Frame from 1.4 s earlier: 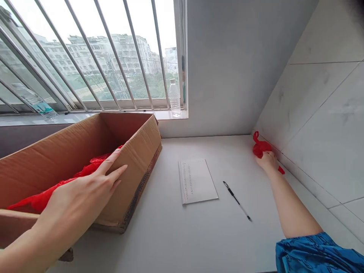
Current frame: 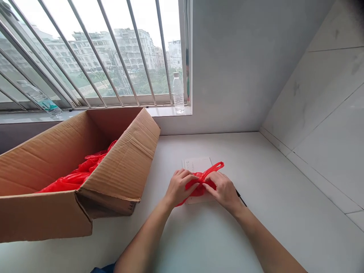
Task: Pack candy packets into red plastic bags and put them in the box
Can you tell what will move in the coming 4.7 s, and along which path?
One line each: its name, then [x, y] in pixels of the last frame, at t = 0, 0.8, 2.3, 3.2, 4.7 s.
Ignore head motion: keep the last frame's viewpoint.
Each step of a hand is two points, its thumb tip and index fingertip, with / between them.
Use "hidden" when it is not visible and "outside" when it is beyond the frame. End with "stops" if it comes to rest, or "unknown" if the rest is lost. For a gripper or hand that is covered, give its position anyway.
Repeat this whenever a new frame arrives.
red plastic bag: [199, 183] [203, 185] [202, 186] [207, 177] [210, 175]
left hand: [198, 184]/[198, 182] [204, 193]/[204, 179] [197, 189]/[198, 193] [197, 192]/[196, 174] [199, 185]/[200, 185]
right hand: [206, 183]/[207, 185] [206, 190]/[206, 181] [212, 186]/[212, 185] [211, 189]/[209, 178] [209, 183]/[203, 177]

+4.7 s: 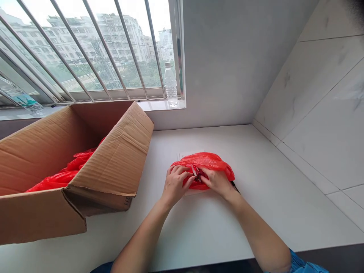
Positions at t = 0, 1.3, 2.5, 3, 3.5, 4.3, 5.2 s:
left hand: [193, 177]/[194, 178] [188, 171]/[185, 178] [189, 178]/[191, 169] [193, 177]/[190, 163] [192, 178]/[188, 162] [186, 170]/[185, 180] [183, 171]/[181, 182]
right hand: [203, 175]/[197, 169] [204, 168]/[205, 179] [208, 170]/[210, 174] [203, 177]/[195, 167] [200, 173]/[198, 169] [202, 169]/[204, 178] [202, 169]/[201, 178]

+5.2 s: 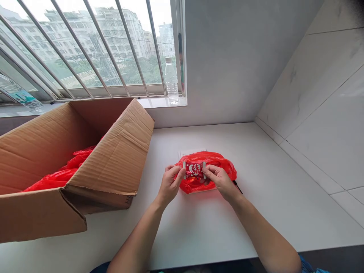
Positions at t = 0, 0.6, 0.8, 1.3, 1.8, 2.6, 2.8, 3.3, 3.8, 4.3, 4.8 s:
red and white candy packet: [194, 170] [196, 170] [196, 171] [197, 167] [197, 168] [195, 178] [196, 175] [196, 176] [195, 178] [203, 173] hidden
left hand: [184, 170]/[182, 181] [185, 171]/[182, 180] [186, 171]/[185, 176] [185, 174]/[185, 179] [185, 174]/[185, 179] [190, 176]/[191, 176] [193, 181]/[193, 176] [190, 176]/[192, 177] [189, 177]/[191, 178] [186, 175]/[189, 174] [190, 176]/[192, 175]
right hand: [203, 168]/[202, 177] [205, 169]/[205, 177] [205, 170]/[203, 177] [209, 172]/[204, 163] [210, 169]/[203, 163] [204, 176]/[197, 174] [204, 176]/[198, 174] [203, 177]/[198, 177] [204, 177]/[199, 178] [209, 168]/[207, 173] [221, 171]/[215, 166]

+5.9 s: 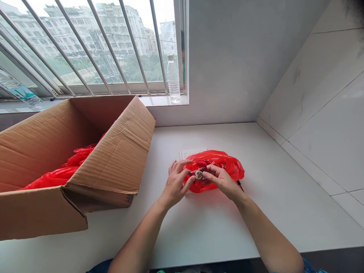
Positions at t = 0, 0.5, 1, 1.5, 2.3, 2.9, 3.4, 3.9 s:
small red candy packet with white emblem: [198, 174] [212, 165] hidden hidden hidden hidden hidden hidden
left hand: [193, 176]/[192, 179] [192, 175]/[196, 172] [193, 176]/[197, 174] [194, 176]/[198, 173] [194, 177]/[198, 176] [186, 174]/[193, 167] [193, 176]/[189, 182] [177, 150]/[175, 137]
right hand: [204, 173]/[201, 175] [216, 165]/[213, 169] [216, 172]/[213, 163] [210, 170]/[204, 165] [225, 172]/[223, 163] [229, 160]/[224, 157] [240, 169]/[240, 168] [240, 144]/[241, 144]

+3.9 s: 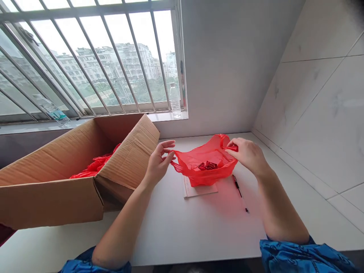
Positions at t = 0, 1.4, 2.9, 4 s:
red plastic bag: [205, 167] [207, 177] [202, 183] [199, 182]
left hand: [175, 154]/[175, 144] [197, 158]/[200, 150] [196, 175]/[196, 174] [193, 175]/[192, 167]
right hand: [228, 150]/[230, 150] [201, 157]/[198, 158] [202, 179]/[196, 168] [193, 180]/[193, 167]

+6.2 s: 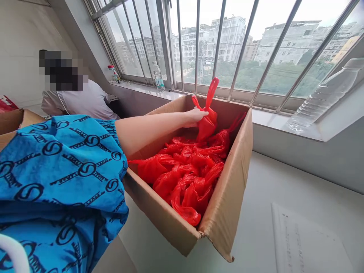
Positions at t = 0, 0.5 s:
red plastic bag: [206, 121] [212, 130]
left hand: [208, 115]/[210, 117] [211, 136]/[204, 136]

